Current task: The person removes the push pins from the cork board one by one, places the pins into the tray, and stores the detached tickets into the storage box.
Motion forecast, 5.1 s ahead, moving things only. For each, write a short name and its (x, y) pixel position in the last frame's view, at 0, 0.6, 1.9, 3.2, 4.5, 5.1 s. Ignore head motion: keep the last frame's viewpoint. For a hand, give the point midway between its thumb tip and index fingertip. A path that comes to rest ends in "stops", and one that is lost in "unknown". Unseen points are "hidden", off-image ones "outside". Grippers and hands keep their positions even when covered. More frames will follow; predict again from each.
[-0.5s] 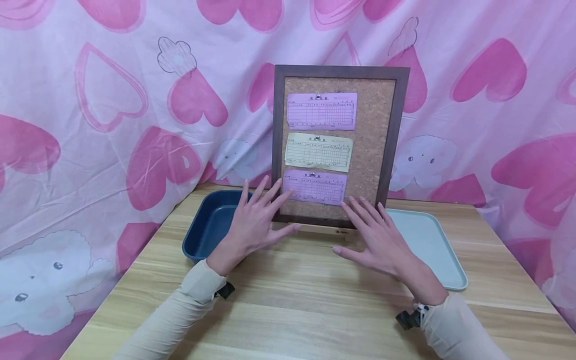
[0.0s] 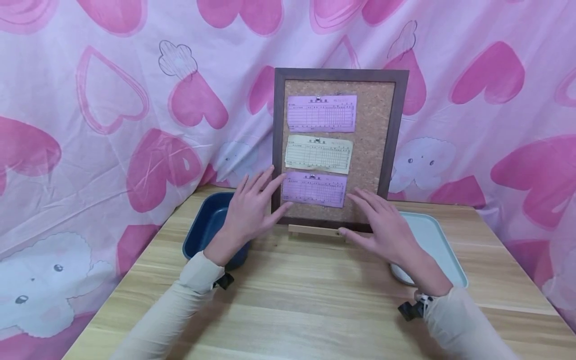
left hand: (288, 191) (281, 160) (288, 119) (289, 110) stops
right hand: (347, 213) (353, 170) (334, 120) (323, 103) (322, 100) (320, 98)

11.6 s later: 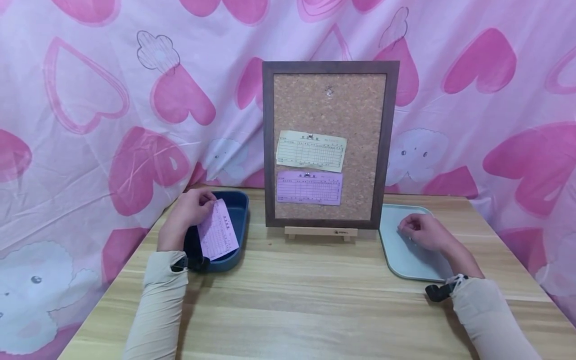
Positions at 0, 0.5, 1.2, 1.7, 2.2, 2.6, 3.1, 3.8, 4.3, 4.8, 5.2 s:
left hand: (212, 203) (206, 199) (237, 197) (242, 189) (255, 184) (260, 170) (271, 160) (278, 142) (282, 135) stops
right hand: (404, 231) (404, 232) (403, 232) (406, 227) (408, 203) (395, 187) (385, 170) (354, 161) (332, 159) (323, 152) (319, 145)

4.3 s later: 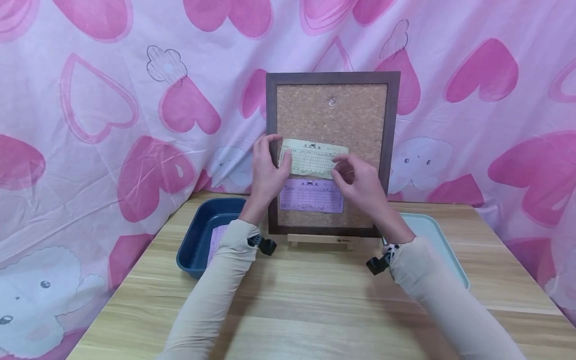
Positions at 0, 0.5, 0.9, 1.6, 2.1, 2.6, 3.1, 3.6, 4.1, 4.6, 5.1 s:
small metal push pin: (313, 145) (313, 145) (313, 145) (313, 146) (312, 146) (312, 145) (311, 144) (310, 144) (311, 147) (317, 151) (330, 161)
left hand: (285, 143) (284, 142) (284, 140) (284, 142) (285, 145) (285, 146) (285, 146) (286, 147) (285, 147) (285, 149) (277, 152)
right hand: (334, 166) (325, 160) (321, 153) (316, 147) (315, 146) (314, 146) (312, 144) (312, 144) (313, 147) (320, 152) (332, 160)

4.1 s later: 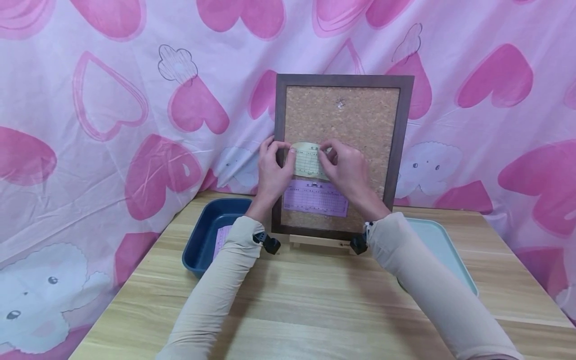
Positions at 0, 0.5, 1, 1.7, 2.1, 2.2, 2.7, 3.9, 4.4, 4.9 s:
pale yellow paper ticket: (319, 162) (319, 163) (314, 166) (302, 171) (296, 178) (293, 179) (282, 184) (245, 209) (242, 226) (227, 237)
small metal push pin: (320, 149) (325, 154) (339, 164) (356, 175) (375, 185) (379, 186) (399, 188) (414, 200) (416, 211) (417, 223)
left hand: (293, 148) (293, 151) (285, 154) (270, 158) (265, 165) (262, 166) (250, 172) (235, 178) (234, 199) (223, 209)
right hand: (322, 150) (328, 155) (340, 164) (360, 175) (377, 186) (382, 187) (402, 192) (419, 202) (421, 213) (419, 225)

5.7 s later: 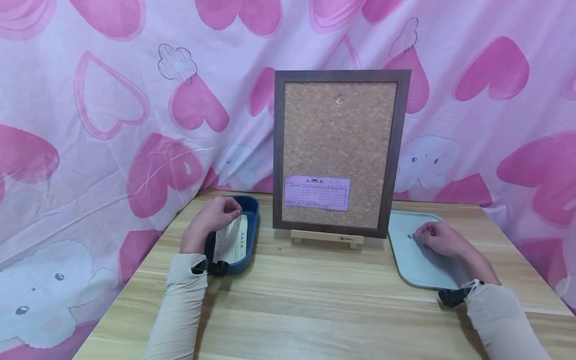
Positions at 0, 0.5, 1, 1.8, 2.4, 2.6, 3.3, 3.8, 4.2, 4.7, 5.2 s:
left hand: (239, 213) (242, 213) (245, 212) (256, 200) (265, 192) (268, 191) (280, 184) (287, 182) stops
right hand: (421, 238) (420, 241) (420, 240) (422, 219) (411, 201) (400, 201) (367, 201) (339, 197) (329, 190) (319, 187) (317, 186)

